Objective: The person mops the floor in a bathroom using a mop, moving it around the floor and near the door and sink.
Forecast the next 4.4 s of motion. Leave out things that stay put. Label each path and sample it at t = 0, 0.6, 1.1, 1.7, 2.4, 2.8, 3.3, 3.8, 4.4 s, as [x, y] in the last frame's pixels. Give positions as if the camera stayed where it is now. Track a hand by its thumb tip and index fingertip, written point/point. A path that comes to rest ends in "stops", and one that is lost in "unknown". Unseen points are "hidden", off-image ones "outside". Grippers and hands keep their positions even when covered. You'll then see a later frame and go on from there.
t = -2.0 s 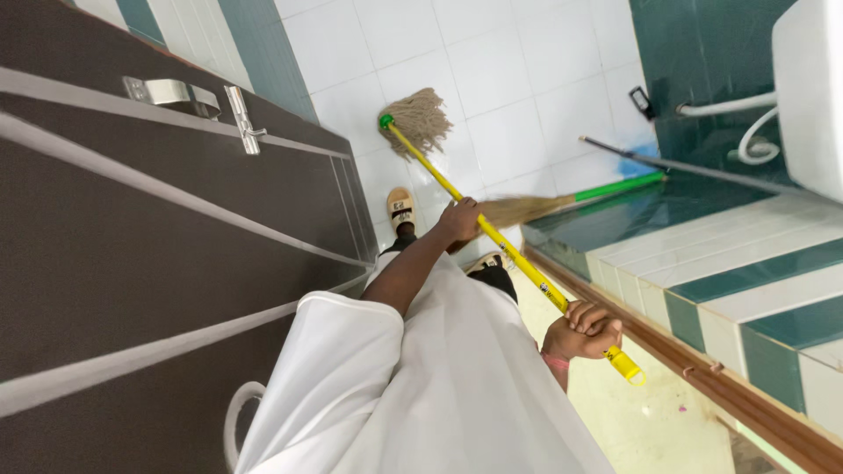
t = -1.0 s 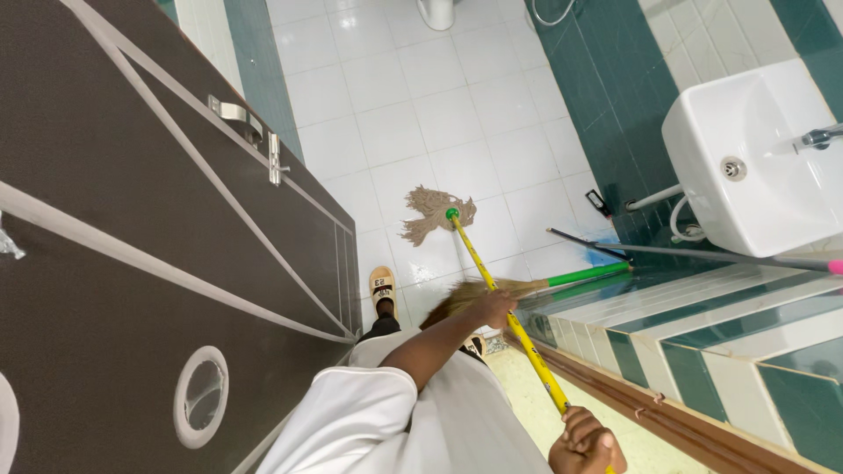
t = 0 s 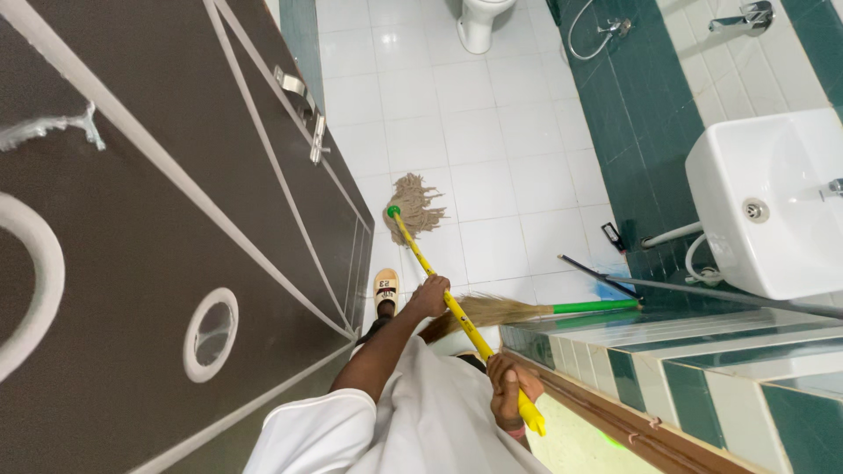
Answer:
string mop with yellow handle: [424, 263] [486, 301] [420, 309] [460, 341] [489, 346] [456, 381] [392, 441] [410, 417] [497, 335]
left hand: [455, 301]/[451, 288] [528, 329]/[528, 318] [474, 340]/[471, 326] [509, 362]/[506, 341] [540, 362]/[533, 355] [509, 395]/[506, 384] [449, 433]/[450, 423] [463, 411]/[466, 396] [538, 351]/[537, 345]
right hand: [514, 372]/[507, 390] [649, 421]/[642, 447] [595, 363]/[580, 384] [640, 399]/[635, 429] [616, 442]/outside outside outside [566, 472]/outside [662, 429]/[672, 466]

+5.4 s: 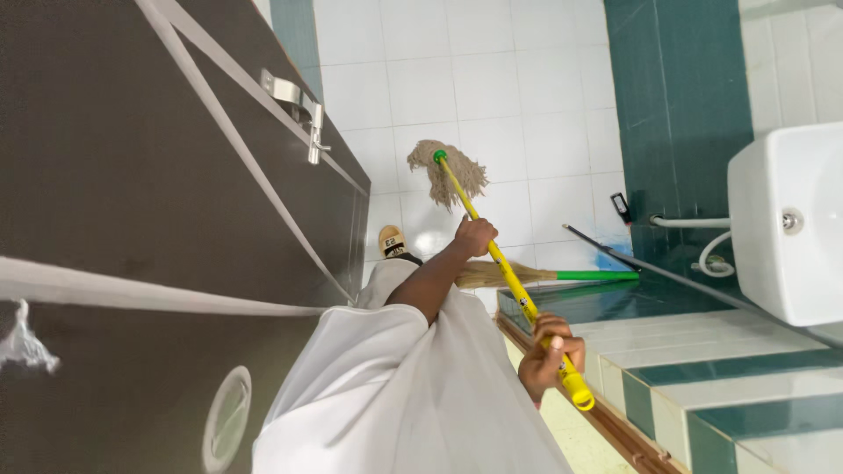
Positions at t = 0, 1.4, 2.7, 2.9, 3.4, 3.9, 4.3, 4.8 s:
string mop with yellow handle: [469, 208] [600, 191] [590, 141] [558, 106] [472, 51] [464, 57] [478, 50] [550, 40]
left hand: [490, 243]/[493, 240] [605, 239]/[613, 230] [568, 199]/[574, 197] [537, 164]/[544, 163] [484, 110]/[479, 99] [480, 113]/[473, 102] [502, 103]/[487, 91] [537, 118]/[545, 112]
right hand: [560, 340]/[557, 350] [763, 298]/[747, 316] [704, 240]/[676, 252] [654, 185]/[629, 197] [594, 83]/[584, 103] [607, 62]/[590, 85] [634, 62]/[617, 97] [647, 87]/[634, 113]

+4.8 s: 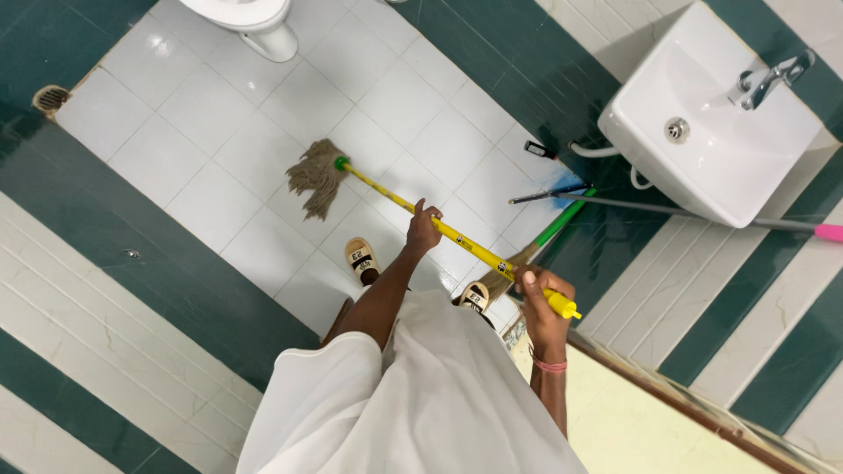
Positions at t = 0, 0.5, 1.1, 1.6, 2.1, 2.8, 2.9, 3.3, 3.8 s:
string mop with yellow handle: [406, 205] [466, 207] [422, 236] [388, 235] [429, 143] [515, 245] [511, 246] [432, 210] [314, 227]
left hand: [439, 224]/[441, 215] [484, 246]/[482, 238] [465, 259]/[459, 247] [433, 227]/[413, 223] [458, 166]/[444, 153] [529, 304]/[531, 285] [525, 303]/[525, 287] [456, 254]/[455, 236] [366, 251]/[344, 229]
right hand: [526, 273]/[532, 297] [575, 327]/[561, 344] [638, 270]/[635, 271] [533, 198]/[538, 226] [486, 227]/[506, 249] [671, 396]/[649, 409] [679, 401]/[660, 409] [584, 307]/[573, 315] [409, 261]/[419, 280]

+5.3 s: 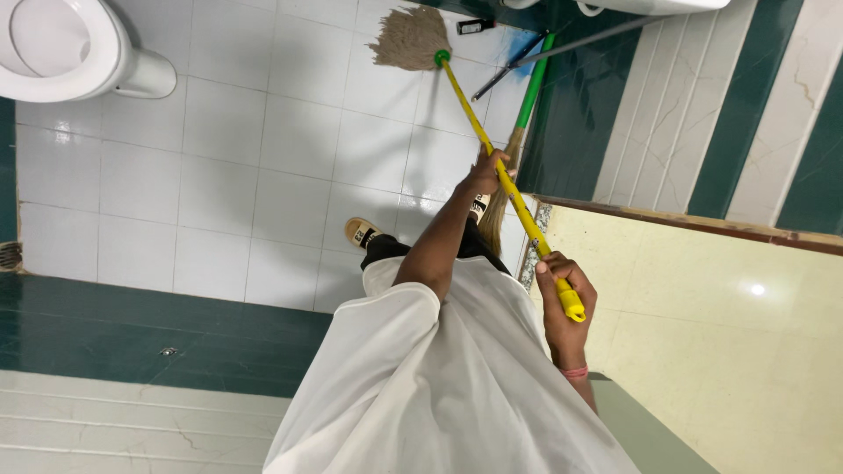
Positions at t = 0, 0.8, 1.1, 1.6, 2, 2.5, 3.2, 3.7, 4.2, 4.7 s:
string mop with yellow handle: [485, 140] [498, 192] [503, 190] [428, 172] [351, 225] [390, 184] [543, 104] [527, 157] [401, 187] [346, 227]
left hand: [519, 171]/[508, 153] [538, 244]/[526, 230] [538, 237]/[529, 224] [453, 196]/[451, 186] [402, 218]/[390, 209] [441, 160]/[419, 159] [561, 154]/[550, 147] [541, 197]/[540, 185] [433, 208]/[427, 197] [387, 203]/[373, 208]
right hand: [537, 269]/[546, 285] [715, 315]/[684, 343] [723, 310]/[695, 328] [583, 247]/[573, 264] [498, 219]/[508, 239] [542, 149]/[556, 182] [631, 218]/[633, 243] [709, 249]/[685, 280] [561, 243]/[555, 268] [462, 214]/[481, 237]

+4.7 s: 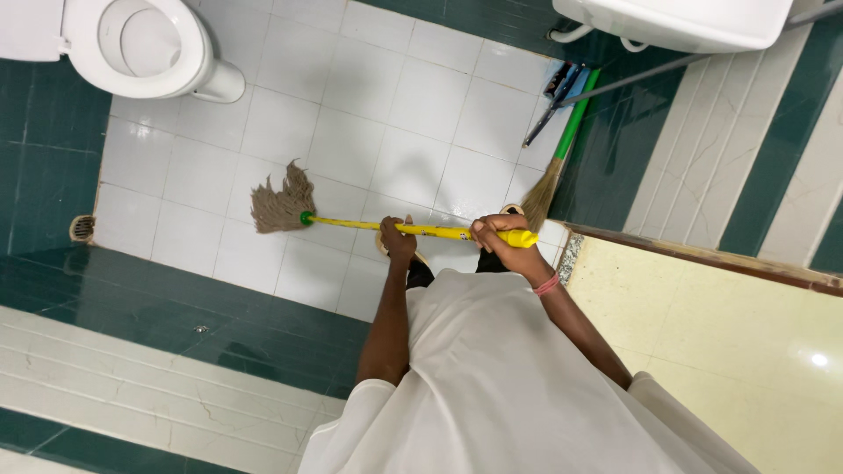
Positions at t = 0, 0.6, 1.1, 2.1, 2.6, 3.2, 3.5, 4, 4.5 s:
string mop with yellow handle: [374, 226] [519, 155] [596, 166] [374, 237] [415, 197] [520, 141] [518, 185] [378, 222] [346, 260]
left hand: [416, 211]/[403, 215] [545, 181]/[541, 172] [588, 214]/[594, 207] [414, 234]/[404, 228] [455, 192]/[456, 183] [555, 196]/[553, 176] [573, 227]/[567, 211] [437, 212]/[426, 206] [407, 225]/[381, 222]
right hand: [481, 222]/[496, 245] [677, 222]/[676, 252] [700, 284]/[686, 309] [494, 216]/[505, 235] [561, 207]/[571, 230] [636, 256]/[633, 277] [700, 283]/[690, 299] [520, 188]/[528, 200] [431, 211]/[449, 219]

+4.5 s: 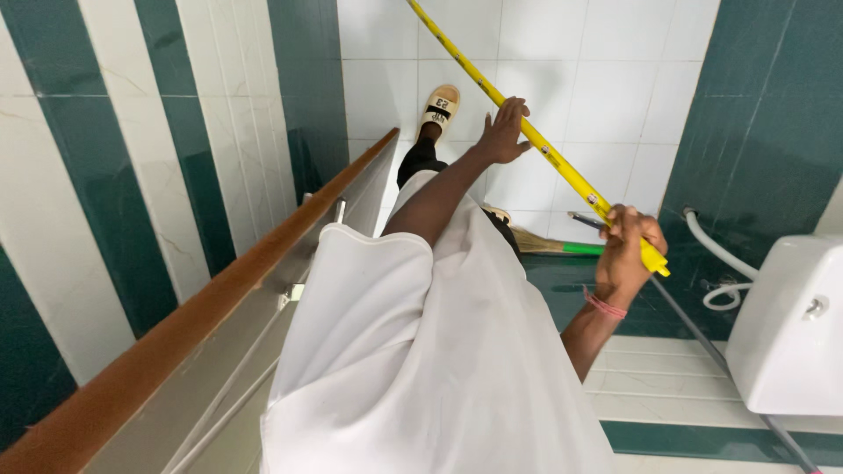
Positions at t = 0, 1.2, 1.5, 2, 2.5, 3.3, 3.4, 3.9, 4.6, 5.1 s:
string mop with yellow handle: [495, 96] [604, 264] [586, 198] [528, 20] [514, 109] [624, 271] [610, 280] [614, 207] [545, 72] [622, 188]
left hand: [529, 148]/[527, 116] [570, 323]/[579, 315] [561, 250]/[567, 247] [517, 78]/[528, 55] [537, 155]/[546, 136] [576, 312]/[587, 306] [564, 314]/[569, 309] [582, 256]/[592, 249] [548, 128]/[554, 109] [611, 239]/[621, 221]
right hand: [630, 212]/[625, 235] [612, 460]/[597, 461] [577, 377]/[567, 377] [529, 157]/[539, 172] [631, 260]/[629, 274] [605, 450]/[588, 447] [572, 456]/[560, 441] [612, 393]/[602, 389] [643, 226]/[628, 239] [692, 380]/[677, 388]

